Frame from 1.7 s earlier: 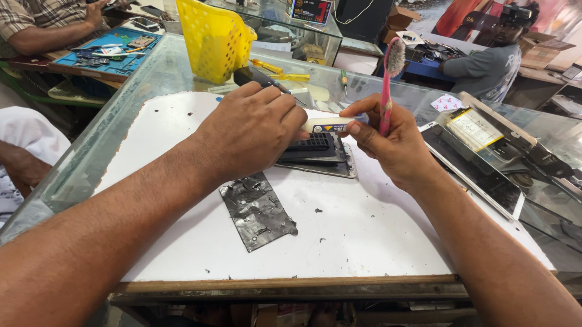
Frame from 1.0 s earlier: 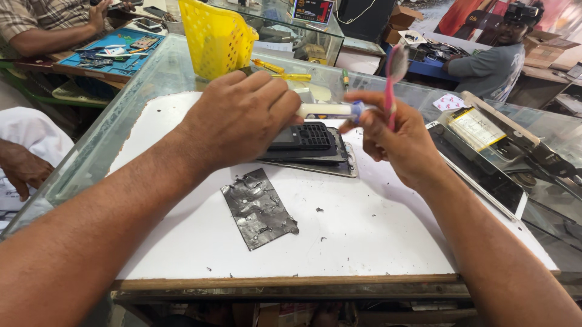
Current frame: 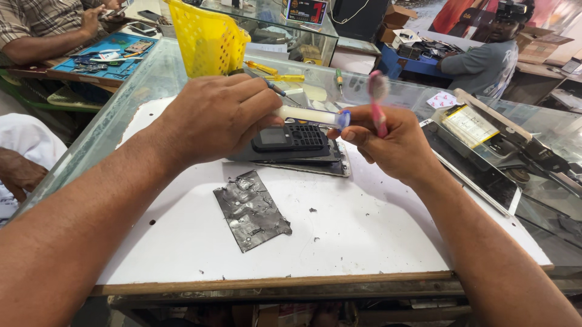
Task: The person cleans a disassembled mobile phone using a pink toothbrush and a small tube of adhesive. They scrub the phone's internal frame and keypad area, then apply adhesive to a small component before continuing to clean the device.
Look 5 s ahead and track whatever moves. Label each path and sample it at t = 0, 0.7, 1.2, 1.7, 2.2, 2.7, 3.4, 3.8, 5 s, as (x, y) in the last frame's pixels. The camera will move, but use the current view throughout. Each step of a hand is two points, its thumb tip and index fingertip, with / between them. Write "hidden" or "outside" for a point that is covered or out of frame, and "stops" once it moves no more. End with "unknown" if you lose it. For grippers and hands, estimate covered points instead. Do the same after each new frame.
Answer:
pink toothbrush: (378, 109) (386, 115) (386, 117) (370, 108) (381, 95) (368, 113) (373, 102) (421, 79) (370, 112)
syringe-style adhesive tube with blue end: (311, 115) (331, 136) (328, 128) (328, 143) (331, 130) (337, 111) (336, 114) (364, 116) (346, 131)
left hand: (282, 121)/(268, 111) (307, 149)/(277, 130) (306, 144)/(274, 126) (312, 163)/(287, 133) (323, 138)/(292, 123) (286, 73)/(273, 119) (289, 93)/(283, 97) (278, 113)/(277, 107) (287, 145)/(284, 139)
right hand: (344, 132)/(337, 123) (342, 148)/(329, 130) (336, 145)/(330, 120) (351, 141)/(330, 144) (355, 132)/(330, 136) (340, 122)/(342, 109) (343, 124)/(337, 111) (366, 120)/(364, 105) (341, 132)/(351, 120)

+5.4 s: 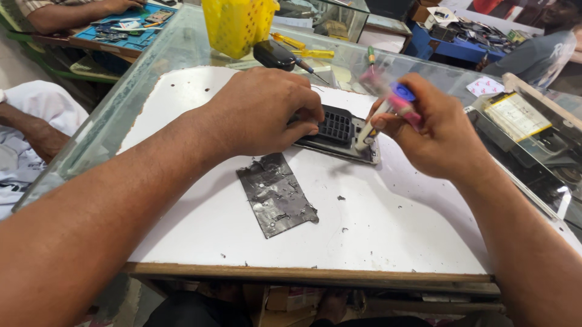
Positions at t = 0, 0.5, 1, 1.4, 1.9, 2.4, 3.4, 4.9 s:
pink toothbrush: (396, 100) (394, 105) (414, 78) (407, 75) (415, 75) (436, 75) (422, 99) (508, 76)
syringe-style adhesive tube with blue end: (380, 118) (373, 120) (379, 115) (377, 123) (382, 120) (386, 103) (386, 102) (407, 84)
small clear tube cap: hidden hidden hidden (314, 122) (314, 121) (320, 116) hidden (346, 93)
left hand: (312, 130)/(309, 122) (308, 130)/(309, 124) (312, 131)/(310, 124) (312, 131)/(310, 124) (310, 130)/(312, 123) (317, 124)/(321, 116) (313, 126)/(320, 117) (337, 94)/(341, 85)
right hand: (384, 122)/(395, 108) (374, 118)/(379, 91) (375, 103)/(376, 92) (374, 104)/(379, 97) (382, 97)/(392, 98) (390, 99)/(430, 73) (380, 110)/(417, 76) (419, 85)/(464, 81)

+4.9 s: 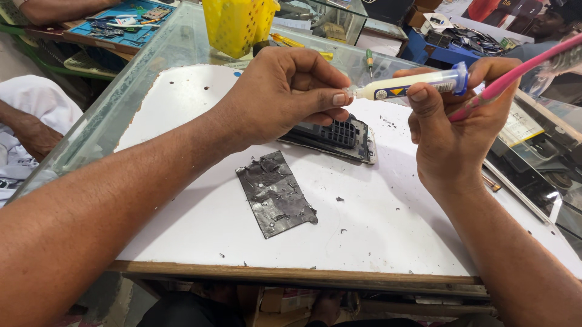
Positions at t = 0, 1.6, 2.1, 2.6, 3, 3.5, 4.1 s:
pink toothbrush: (509, 80) (392, 78) (389, 93) (387, 137) (396, 130) (404, 136) (402, 112)
black keypad phone housing: (326, 132) (326, 132) (326, 132) (330, 121) (333, 121) (328, 123) (336, 131)
dark smartphone inner frame: (327, 144) (327, 144) (327, 144) (333, 130) (336, 131) (327, 132) (335, 138)
right hand: (421, 87)/(466, 85) (399, 89)/(382, 89) (403, 101)/(395, 78) (407, 142)/(399, 131) (409, 139)/(403, 128) (408, 136)/(401, 125) (408, 118)/(403, 106)

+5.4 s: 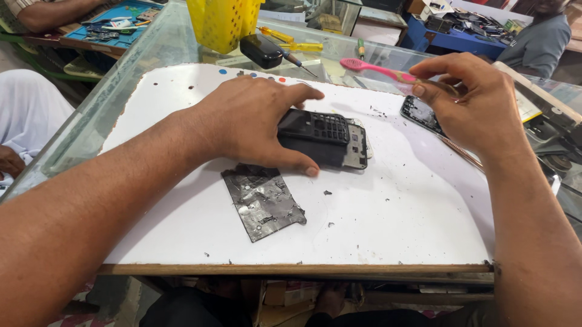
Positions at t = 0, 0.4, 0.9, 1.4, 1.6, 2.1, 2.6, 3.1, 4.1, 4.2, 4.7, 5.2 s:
pink toothbrush: (400, 76) (411, 86) (482, 58) (535, 129) (475, 160) (529, 97) (411, 138) (395, 163) stops
black keypad phone housing: (311, 126) (302, 112) (312, 116) (309, 111) (321, 112) stops
dark smartphone inner frame: (309, 145) (304, 123) (314, 124) (309, 119) (303, 115) stops
crumpled gray foil sheet: (263, 202) (263, 202) (263, 202) (263, 202) (263, 202) (330, 203) (388, 196) stops
glossy black rounded case: (261, 51) (261, 51) (261, 51) (261, 51) (261, 51) (261, 51) (261, 51) (283, 65) (337, 99) (334, 146) (315, 137) (303, 157)
rose-gold precision screwdriver: (462, 154) (462, 154) (462, 154) (462, 154) (460, 140) (455, 104) (445, 117) (435, 130) (455, 129) (449, 113) (411, 59) (351, 121)
left hand: (313, 168)/(311, 94) (322, 149)/(301, 88) (320, 148)/(314, 84) (295, 143)/(282, 102) (304, 163)/(298, 120) (323, 233)/(310, 189) (341, 126)/(338, 84) (283, 65)/(289, 49) (305, 126)/(324, 62) (298, 165)/(322, 104) (316, 164)/(309, 123) (300, 188)/(300, 138)
right hand: (413, 91)/(417, 74) (426, 95)/(426, 81) (456, 94)/(467, 88) (509, 163)/(519, 150) (476, 179)/(482, 167) (468, 134)/(461, 122) (401, 148)/(411, 113) (420, 137)/(424, 116) (447, 116)/(459, 118) (442, 101)/(458, 95) (439, 37)/(426, 49) (351, 122)/(344, 119)

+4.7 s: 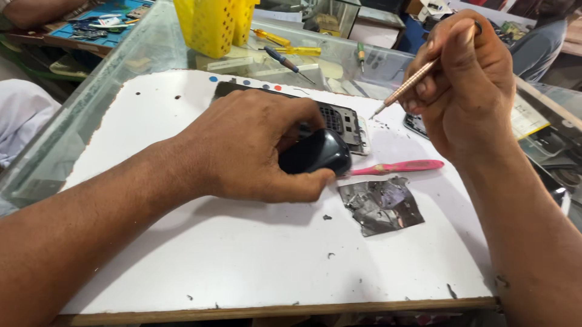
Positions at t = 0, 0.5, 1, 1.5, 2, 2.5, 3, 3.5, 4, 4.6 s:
glossy black rounded case: (316, 154) (303, 175) (289, 70) (287, 78) (272, 70) stops
rose-gold precision screwdriver: (420, 74) (353, 137) (404, 66) (422, 74) hidden hidden hidden hidden hidden (407, 144)
black printed package: (572, 148) (572, 148) (572, 148) (572, 148) (572, 148) (579, 109) (577, 151) (577, 151) (577, 151) hidden
left hand: (316, 183)/(308, 137) (298, 207)/(298, 151) (272, 87)/(273, 61) (272, 85)/(289, 68) (357, 167)/(356, 128) (329, 149)/(320, 116) (314, 158)/(304, 126) (304, 162)/(294, 133) (300, 154)/(291, 126) (339, 148)/(349, 129)
right hand: (451, 52)/(434, 62) (353, 138)/(346, 134) (396, 68)/(393, 69) (416, 63)/(414, 75) (580, 99)/outside outside outside (574, 198)/outside (564, 179)/outside (373, 173)/(392, 124)

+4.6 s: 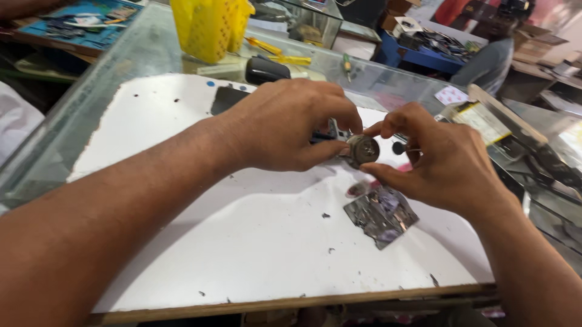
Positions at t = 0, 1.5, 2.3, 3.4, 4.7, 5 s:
rose-gold precision screwdriver: (400, 148) hidden (386, 106) (391, 110) (393, 106) (395, 107)
small round wire spool: (362, 150) (473, 158) hidden hidden hidden hidden
left hand: (342, 151)/(351, 133) (369, 120)/(357, 112) (323, 121)/(320, 114) (323, 126)/(322, 121) (326, 129)/(326, 123) (330, 131)/(320, 122)
right hand: (368, 175)/(386, 129) (407, 96)/(405, 97) (388, 102)/(386, 94) (390, 108)/(390, 99) (394, 105)/(392, 96) (394, 107)/(396, 94)

